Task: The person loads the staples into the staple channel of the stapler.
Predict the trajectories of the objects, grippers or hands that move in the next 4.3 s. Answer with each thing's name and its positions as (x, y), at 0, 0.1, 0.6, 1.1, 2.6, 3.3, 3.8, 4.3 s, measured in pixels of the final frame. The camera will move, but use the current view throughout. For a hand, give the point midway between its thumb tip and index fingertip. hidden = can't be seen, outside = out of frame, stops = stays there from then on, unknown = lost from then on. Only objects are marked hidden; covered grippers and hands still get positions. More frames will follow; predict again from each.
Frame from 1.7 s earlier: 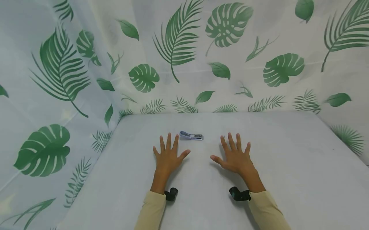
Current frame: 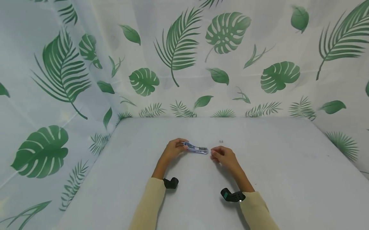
left hand: (194, 144) (195, 145) (195, 150) stops
right hand: (217, 151) (216, 152) (212, 152) (211, 151) (226, 142) (224, 144) (224, 143) (227, 140)

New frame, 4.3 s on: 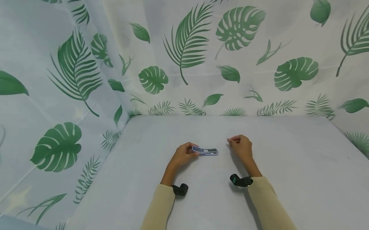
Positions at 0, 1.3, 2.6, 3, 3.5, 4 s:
small strip of staples: (228, 140) (221, 149) (209, 149) (209, 149) hidden hidden
right hand: (236, 140) (229, 147) (214, 148) stops

